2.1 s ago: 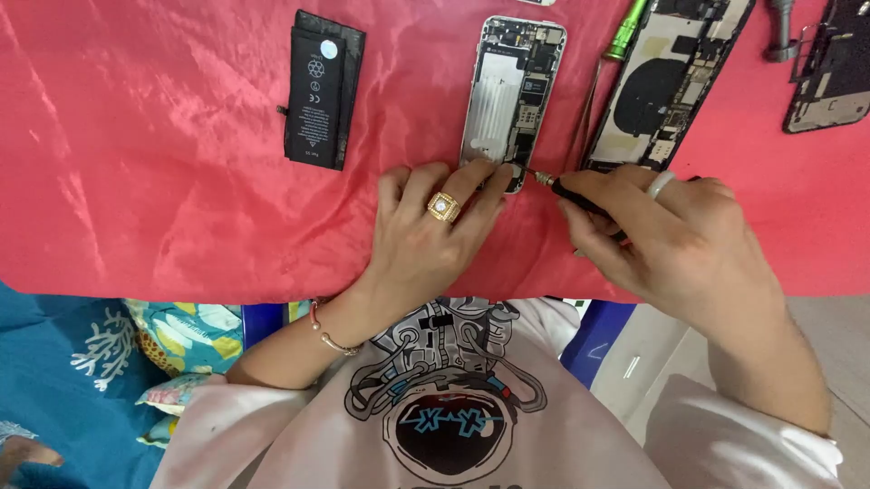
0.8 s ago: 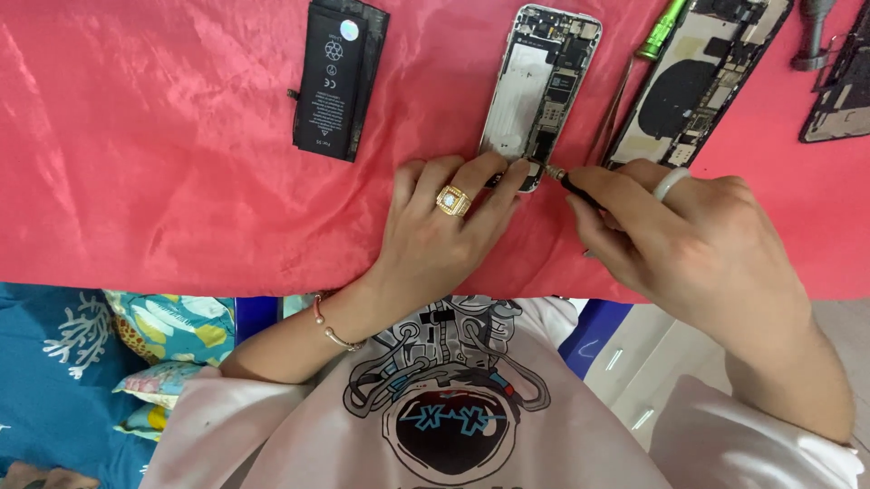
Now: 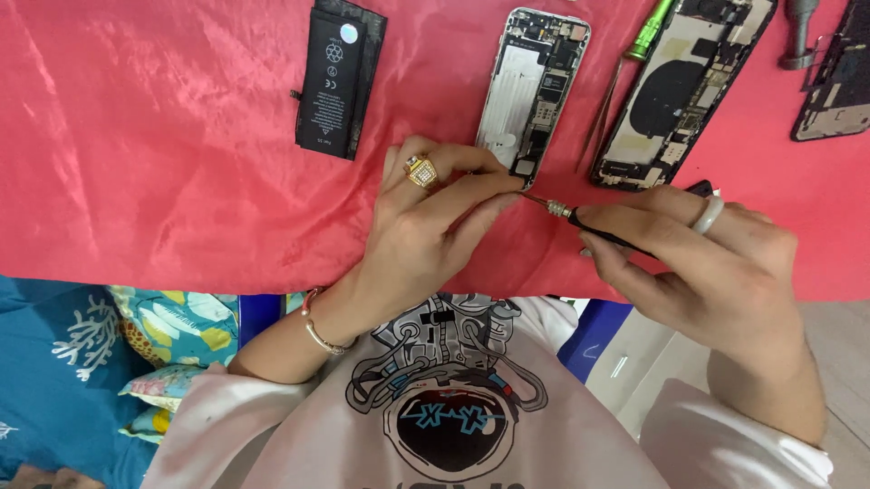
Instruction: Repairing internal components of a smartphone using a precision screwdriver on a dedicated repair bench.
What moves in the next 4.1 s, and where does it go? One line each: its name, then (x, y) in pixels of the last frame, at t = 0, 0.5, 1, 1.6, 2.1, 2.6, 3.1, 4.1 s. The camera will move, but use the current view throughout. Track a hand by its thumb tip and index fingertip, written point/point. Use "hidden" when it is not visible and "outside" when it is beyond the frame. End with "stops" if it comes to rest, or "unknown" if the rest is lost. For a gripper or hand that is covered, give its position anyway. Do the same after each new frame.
black precision screwdriver: (608, 235) (624, 250) (624, 258) (629, 264) (630, 264) (638, 264) (641, 262) (653, 249)
left hand: (511, 194)/(516, 175) (522, 212)/(529, 201) (529, 220)/(531, 207) (532, 226)/(531, 209) (534, 227)/(531, 213) (543, 233)/(541, 222) (550, 238)/(545, 226) (546, 225)/(542, 194)
right hand: (586, 228)/(592, 220) (591, 250)/(601, 229) (599, 255)/(611, 237) (606, 259)/(618, 240) (604, 253)/(620, 240) (615, 265)/(622, 243) (619, 272)/(643, 246) (617, 255)/(640, 235)

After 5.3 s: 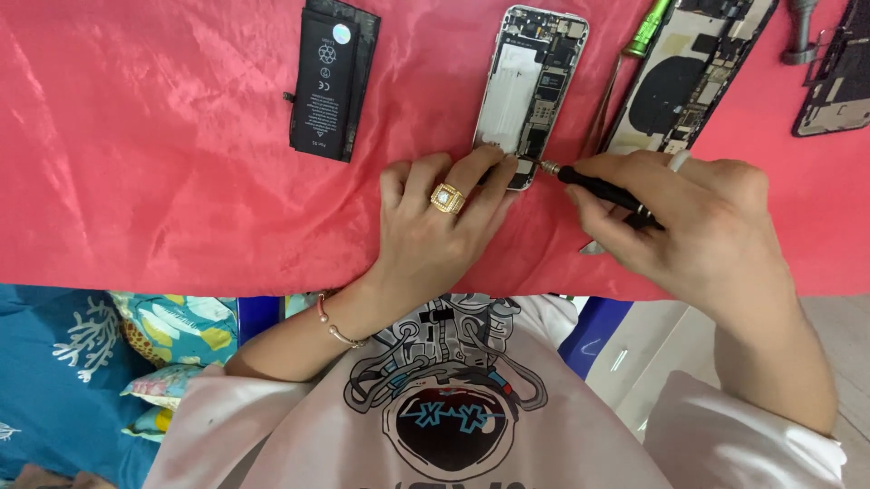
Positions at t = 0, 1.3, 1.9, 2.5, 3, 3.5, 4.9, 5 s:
black precision screwdriver: (598, 189) (536, 190) (541, 193) (534, 192) (534, 192) (539, 188) (547, 184) (548, 182)
small silver phone chassis: (529, 96) (517, 106) (506, 108) (499, 105) (503, 100) (497, 93) (497, 72) (498, 71)
left hand: (518, 183)/(512, 159) (493, 180)/(501, 168) (492, 182)/(491, 168) (465, 181)/(488, 166) (486, 183)/(488, 162) (477, 176)/(479, 162) (488, 160)/(475, 124) (489, 160)/(477, 124)
right hand: (579, 187)/(586, 167) (529, 210)/(569, 197) (532, 205)/(564, 187) (533, 193)/(552, 181) (538, 197)/(554, 177) (531, 189)/(573, 186) (533, 183)/(569, 190) (531, 179)/(567, 184)

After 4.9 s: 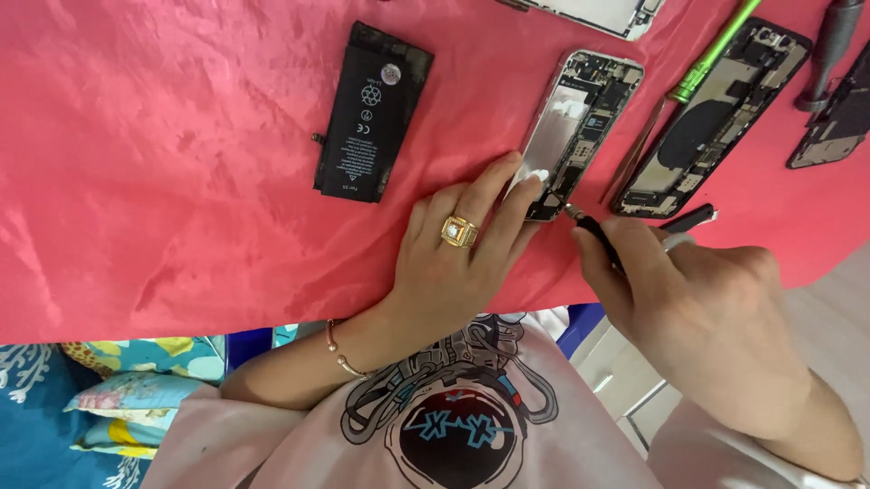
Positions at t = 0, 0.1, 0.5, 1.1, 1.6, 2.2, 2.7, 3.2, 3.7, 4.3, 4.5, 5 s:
black precision screwdriver: (601, 239) (603, 238) (621, 242) (616, 241) (577, 234) (609, 252) (628, 258) (640, 246) (617, 232) (608, 220) stops
small silver phone chassis: (572, 134) (573, 133) (578, 129) (583, 128) (578, 134) (554, 163) (572, 174) (557, 213) (556, 207) (552, 209) stops
left hand: (543, 214)/(535, 179) (544, 214)/(536, 179) (548, 213)/(532, 190) (554, 210)/(539, 193) (545, 211)/(535, 201) (566, 246)/(574, 215) (570, 191)/(600, 148) (561, 236)/(553, 184) (555, 232)/(550, 181) (551, 231)/(551, 180) stops
right hand: (586, 237)/(625, 247) (585, 233)/(622, 241) (605, 238)/(621, 215) (608, 233)/(614, 209) (575, 236)/(599, 240) (597, 248)/(618, 231) (618, 248)/(633, 232) (632, 236)/(631, 226) (629, 231)/(619, 222) (650, 242)/(612, 227) (666, 238)/(614, 228) (609, 241)/(622, 217)

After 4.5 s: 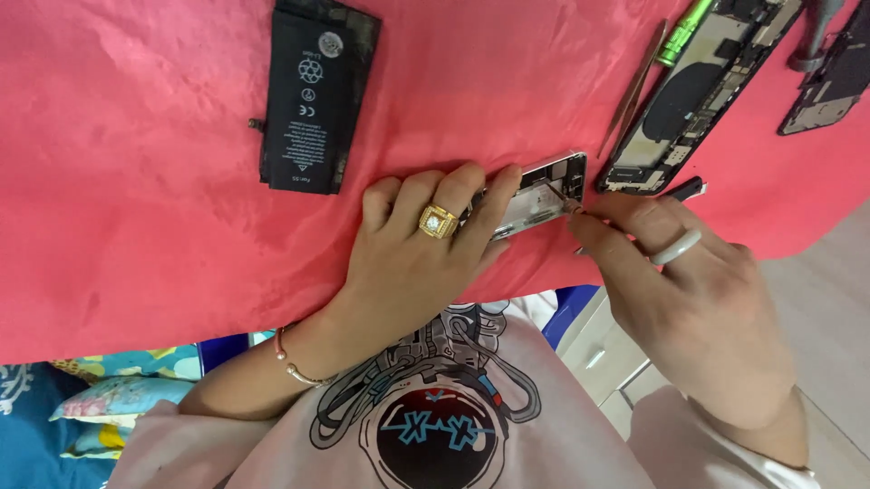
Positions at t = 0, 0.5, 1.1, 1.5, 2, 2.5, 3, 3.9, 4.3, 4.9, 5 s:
black precision screwdriver: (576, 211) (577, 214) (569, 207) (567, 210) (594, 234) (599, 232) (603, 230) (595, 241) (604, 244) (627, 257) (629, 261)
small silver phone chassis: (515, 201) (511, 201) (511, 201) (512, 204) (510, 206) (510, 205) (509, 206) (507, 209) (510, 209) (512, 219) (513, 218)
left hand: (521, 224)/(512, 169) (514, 226)/(508, 171) (515, 228)/(507, 169) (515, 227)/(508, 170) (514, 228)/(505, 172) (509, 234)/(505, 172) (511, 232)/(503, 177) (511, 233)/(503, 177) (509, 235)/(506, 178) (515, 244)/(512, 186) (514, 246)/(517, 187)
right hand: (638, 226)/(583, 218) (579, 232)/(592, 205) (589, 225)/(584, 209) (595, 231)/(584, 212) (571, 224)/(596, 209) (581, 227)/(608, 215) (585, 224)/(613, 210) (563, 249)/(587, 206) (595, 233)/(596, 212) (604, 252)/(600, 231) (607, 255)/(610, 236)

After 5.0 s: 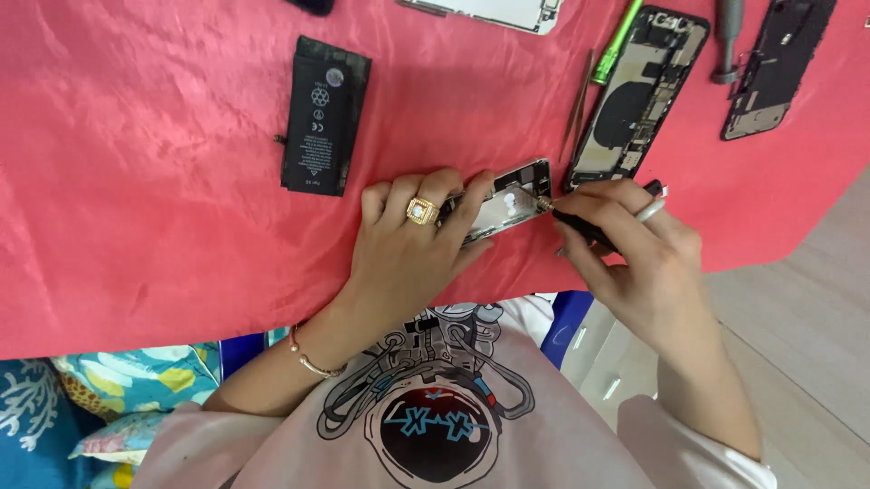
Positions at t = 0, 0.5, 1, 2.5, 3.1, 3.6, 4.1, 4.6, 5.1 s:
black precision screwdriver: (580, 225) (591, 229) (603, 234) (675, 307) (687, 315) (693, 326) (684, 314) (702, 310) (717, 294)
left hand: (494, 232)/(487, 175) (505, 230)/(489, 174) (501, 232)/(493, 174) (598, 291)/(616, 280) (608, 296)/(623, 286) (611, 311)/(629, 301) (623, 312)/(648, 299) (652, 312)/(655, 306) (677, 294)/(684, 285)
right hand: (563, 223)/(562, 206) (574, 223)/(567, 217) (583, 227)/(583, 226) (643, 307)/(654, 298) (658, 314)/(670, 302) (662, 328)/(679, 313) (661, 325)/(665, 299) (680, 322)/(681, 294) (700, 306)/(702, 284)

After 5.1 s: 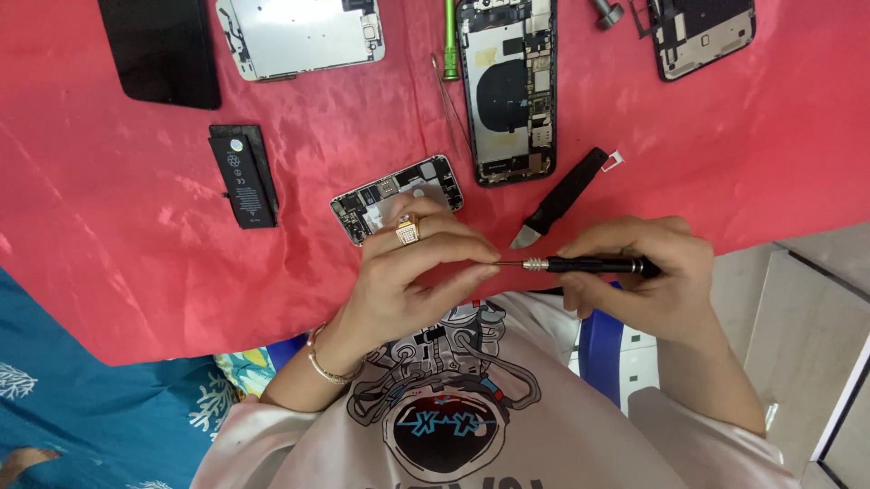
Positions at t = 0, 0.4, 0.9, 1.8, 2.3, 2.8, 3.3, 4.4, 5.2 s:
black precision screwdriver: (582, 264) (606, 249) (633, 182) (621, 177) (617, 177) (595, 179) (578, 168) (569, 165) (564, 161)
large black phone chassis: (508, 90) (508, 90) (509, 85) (499, 97) (500, 98) stops
left hand: (499, 267)/(492, 257) (515, 257)/(504, 225) (504, 170)/(513, 153) (517, 184)/(518, 163) (511, 184)/(518, 164) (510, 184)/(518, 164) (502, 184)/(512, 166) (486, 183)/(503, 169) (482, 190)/(500, 170)
right hand: (562, 278)/(563, 254) (582, 264)/(590, 235) (613, 178)/(620, 169) (600, 169)/(613, 159) (597, 172)/(610, 162) (586, 176)/(594, 156) (577, 171)/(602, 172) (568, 173)/(614, 201) (561, 168)/(616, 193)

